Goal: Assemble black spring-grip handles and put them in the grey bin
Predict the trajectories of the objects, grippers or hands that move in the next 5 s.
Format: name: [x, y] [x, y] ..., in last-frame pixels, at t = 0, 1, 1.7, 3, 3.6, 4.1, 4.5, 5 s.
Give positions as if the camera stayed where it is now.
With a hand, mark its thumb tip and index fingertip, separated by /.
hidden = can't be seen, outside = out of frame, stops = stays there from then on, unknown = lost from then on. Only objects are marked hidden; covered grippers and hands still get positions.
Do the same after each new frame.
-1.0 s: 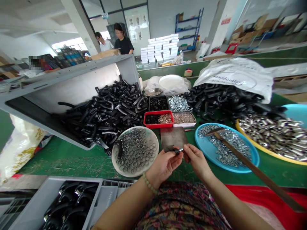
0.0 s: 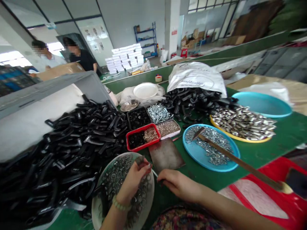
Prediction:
bolt with black knob: [157, 177] [204, 151] [167, 167] [181, 159] [173, 168] [181, 180] [178, 180] [174, 173]
black grip handle with barrel: hidden hidden hidden [87, 138] [161, 172] [165, 176] stops
left hand: [149, 165]/[148, 162] [192, 141]/[193, 141] [165, 163]/[163, 158] [95, 139]/[89, 135] [167, 161]/[161, 156] [176, 182]/[169, 165] [177, 184]/[167, 164] [172, 176]/[163, 161]
right hand: [166, 182]/[158, 182] [209, 156]/[203, 152] [176, 174]/[167, 172] [184, 162]/[181, 158] [179, 173]/[172, 169] [182, 181]/[176, 172] [180, 182]/[177, 176] [175, 173]/[171, 167]

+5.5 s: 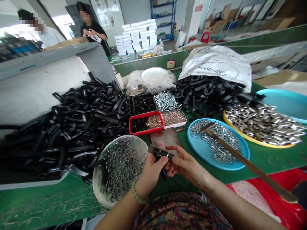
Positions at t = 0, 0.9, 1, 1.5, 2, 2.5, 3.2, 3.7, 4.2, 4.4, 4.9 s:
hammer with long wooden handle: [239, 157] [239, 157] [239, 157] [239, 157] [239, 157] [196, 151] [246, 147] stops
bolt with black knob: [170, 157] [168, 149] [168, 150] [168, 150] [169, 150] [168, 149] hidden hidden hidden hidden hidden
black grip handle with barrel: [161, 159] [166, 144] [166, 145] [166, 145] [166, 145] [165, 144] [161, 140] [158, 141] [161, 147] [163, 148] [158, 146]
steel coil spring: hidden hidden hidden hidden hidden hidden hidden [231, 113] [252, 113] [248, 112] [167, 139]
left hand: [169, 158]/[163, 146] [166, 150]/[168, 138] [166, 150]/[167, 138] [167, 150]/[166, 139] [168, 150]/[167, 140] [167, 151]/[166, 138] [155, 131]/[163, 132] [162, 136]/[153, 130] [164, 138]/[155, 134] [158, 133]/[157, 135] [168, 146]/[154, 128]
right hand: [171, 158]/[167, 151] [160, 122]/[157, 122] [165, 128]/[162, 129] [169, 138]/[169, 140] [185, 137]/[185, 131] [184, 141]/[179, 136] [239, 118]/[238, 119] [233, 116]/[230, 114] [254, 108]/[238, 110] [254, 108]/[248, 108] [168, 140]/[168, 137]

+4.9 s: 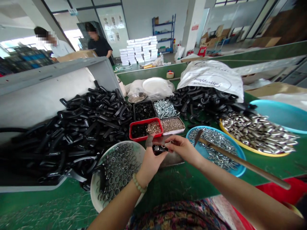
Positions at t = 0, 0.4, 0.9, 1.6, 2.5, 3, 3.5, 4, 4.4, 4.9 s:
hammer with long wooden handle: [234, 157] [234, 157] [234, 157] [234, 157] [234, 157] [234, 157] [234, 157] [234, 157] [234, 157] [209, 164]
black grip handle with barrel: [157, 151] [159, 151] [166, 151] [164, 168] [157, 158] [163, 159] [163, 159] [166, 158] stops
black hooked grip handle: hidden hidden [190, 114] [183, 166] [171, 151] [162, 147] [162, 147] [167, 146] [169, 146] [166, 149]
steel coil spring: [166, 145] [166, 148] [158, 137] [163, 145] [163, 146] [174, 151] stops
left hand: [166, 151]/[154, 134] [167, 151]/[160, 137] [164, 140]/[164, 140] [167, 147]/[167, 148] [163, 150]/[162, 143] [154, 131]/[155, 132] [152, 123]/[151, 125] [166, 149]/[167, 147] [167, 149]/[168, 147] [167, 159]/[169, 150]
right hand: [167, 146]/[166, 143] [167, 141]/[170, 145] [188, 117]/[185, 118] [173, 137]/[175, 148] [164, 128]/[161, 136] [156, 125]/[156, 126] [178, 146]/[178, 148] [177, 147]/[177, 149] [200, 143]/[201, 138] [194, 153]/[189, 148]

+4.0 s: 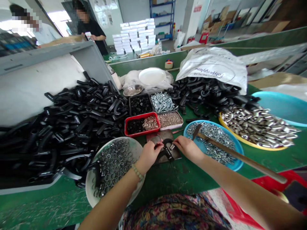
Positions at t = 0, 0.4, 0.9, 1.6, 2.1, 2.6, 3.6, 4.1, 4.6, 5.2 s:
hammer with long wooden handle: [231, 153] [231, 153] [210, 170] [225, 162] [230, 160] stops
bolt with black knob: [171, 160] [170, 160] [170, 160] [169, 159] [161, 152] [154, 145] hidden hidden hidden hidden
black hooked grip handle: [164, 142] [166, 143] [163, 145] [160, 143] [169, 157] stops
steel coil spring: [172, 147] [172, 148] [172, 148] [171, 148] [163, 142] stops
left hand: [162, 146]/[163, 143] [163, 145]/[164, 144] [163, 156]/[165, 147] [162, 157]/[167, 149] [160, 143]/[157, 144] [165, 115]/[165, 117] [161, 147]/[161, 147] [162, 154]/[163, 152] stops
right hand: [173, 143]/[174, 145] [198, 139]/[199, 133] [191, 150]/[186, 144] [205, 142]/[204, 133] [170, 119]/[171, 119] [173, 116]/[171, 115] [166, 138]/[165, 139] [168, 137]/[167, 138] [167, 137]/[166, 139] [174, 134]/[172, 134]

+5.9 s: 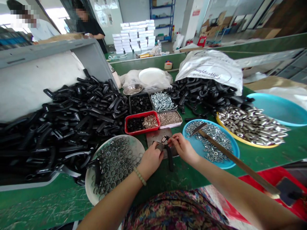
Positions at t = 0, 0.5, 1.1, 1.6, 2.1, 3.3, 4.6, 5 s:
hammer with long wooden handle: [230, 155] [230, 155] [230, 155] [230, 155] [223, 150] [194, 162] [202, 164] [204, 167]
small red-handled pick: [170, 141] [170, 142] [173, 144] [181, 130] [177, 134] stops
left hand: [162, 152]/[163, 148] [163, 152]/[163, 147] [163, 151]/[164, 146] [163, 151]/[164, 146] [163, 152]/[164, 149] [156, 136]/[155, 132] [168, 117]/[167, 120] [168, 116]/[167, 117]
right hand: [172, 139]/[171, 140] [173, 137]/[173, 139] [179, 140]/[179, 142] [185, 133]/[183, 132] [208, 140]/[207, 135] [179, 147]/[175, 141] [188, 147]/[184, 142] [190, 149]/[186, 144]

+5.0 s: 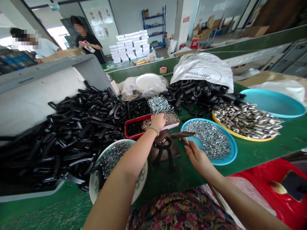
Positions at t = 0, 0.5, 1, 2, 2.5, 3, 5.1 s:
hammer with long wooden handle: [199, 162] [198, 163] [198, 164] [195, 164] [190, 158] [217, 146] [191, 132]
black grip handle with barrel: [159, 154] [159, 152] [161, 147] [164, 146] [159, 152] [159, 152] outside
black hooked grip handle: [170, 156] [170, 155] [170, 155] [171, 156] [168, 154] [168, 154] [56, 224]
left hand: [164, 117]/[164, 118] [164, 144]/[164, 143] [165, 145]/[164, 146] [164, 148]/[166, 146] [158, 163]/[161, 156] [138, 128]/[139, 128] [50, 224]/[51, 226]
right hand: [186, 147]/[183, 143] [186, 147]/[182, 143] [186, 149]/[182, 145] [183, 151]/[179, 145] [176, 150]/[172, 144] [203, 135]/[203, 128] [157, 109]/[159, 111]

